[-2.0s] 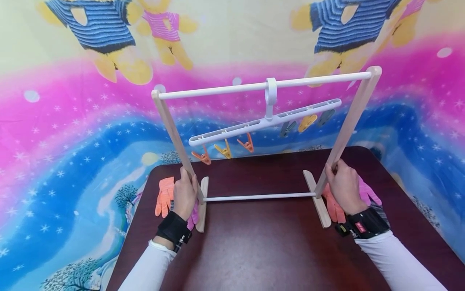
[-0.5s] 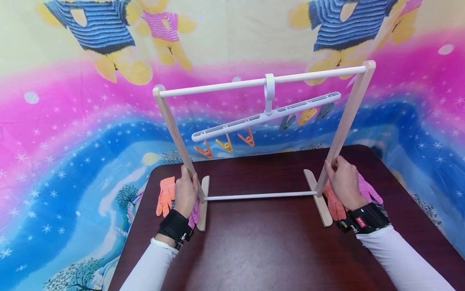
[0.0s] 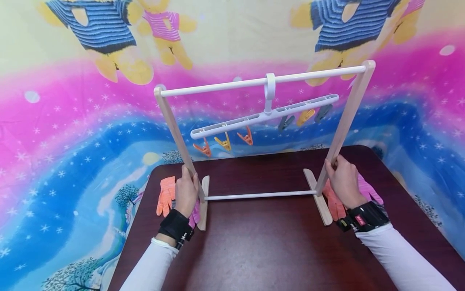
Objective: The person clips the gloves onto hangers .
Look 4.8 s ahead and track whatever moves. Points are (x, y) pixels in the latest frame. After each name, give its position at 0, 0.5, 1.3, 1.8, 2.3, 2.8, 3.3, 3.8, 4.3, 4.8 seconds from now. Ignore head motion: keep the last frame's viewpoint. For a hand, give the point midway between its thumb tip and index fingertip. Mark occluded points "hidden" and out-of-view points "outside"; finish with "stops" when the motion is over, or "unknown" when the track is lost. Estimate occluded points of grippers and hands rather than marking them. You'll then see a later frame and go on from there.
left hand: (196, 172) (196, 171) (195, 171) (196, 172) (196, 172) (196, 172) (196, 173) (197, 176) (198, 184) (198, 190)
right hand: (332, 164) (331, 164) (332, 164) (333, 165) (333, 165) (331, 163) (332, 164) (331, 171) (329, 180) (329, 191)

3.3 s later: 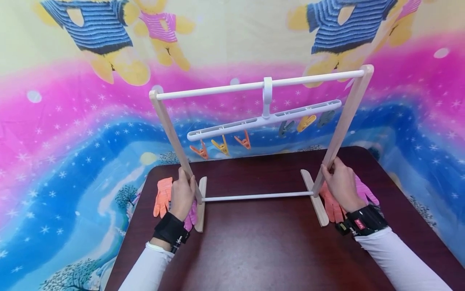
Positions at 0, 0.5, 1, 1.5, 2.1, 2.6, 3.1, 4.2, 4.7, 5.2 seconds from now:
left hand: (193, 175) (193, 177) (194, 185) (195, 191) (197, 201) (197, 209) (190, 213) (177, 221) (178, 224) (176, 226)
right hand: (328, 166) (327, 172) (326, 181) (326, 192) (318, 202) (309, 210) (295, 218) (264, 227) (253, 229) (251, 231)

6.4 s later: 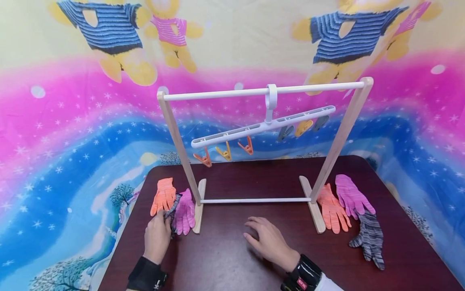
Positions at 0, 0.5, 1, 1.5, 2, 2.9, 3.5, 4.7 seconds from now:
gray striped glove: (171, 214) (180, 210) (191, 208) (199, 207) (197, 202) (195, 195) stops
left hand: (169, 217) (177, 214) (187, 214) (195, 213) (194, 208) (193, 201) stops
right hand: (247, 231) (249, 228) (249, 227) (245, 216) (233, 204) (215, 173) (206, 161) (198, 163)

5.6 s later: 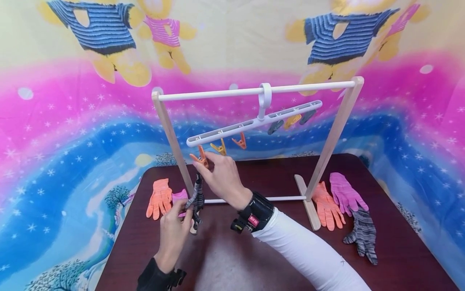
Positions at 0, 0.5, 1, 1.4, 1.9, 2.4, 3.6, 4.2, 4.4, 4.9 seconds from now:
gray striped glove: (197, 198) (199, 198) (202, 198) (202, 197) (200, 193) (197, 189) stops
left hand: (193, 206) (195, 206) (196, 204) (193, 201) (193, 197) (192, 191) stops
right hand: (199, 165) (201, 166) (201, 163) (196, 157) stops

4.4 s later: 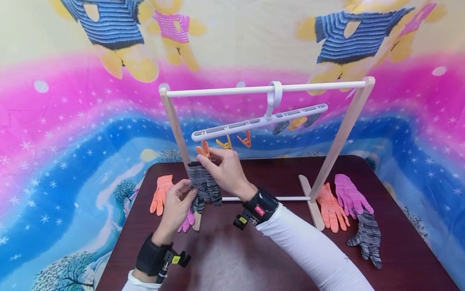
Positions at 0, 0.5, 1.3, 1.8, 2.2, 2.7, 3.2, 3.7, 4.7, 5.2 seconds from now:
left hand: (200, 186) (198, 186) (198, 181) (200, 174) (201, 172) (206, 175) (206, 176) (207, 171) (205, 178) (203, 184)

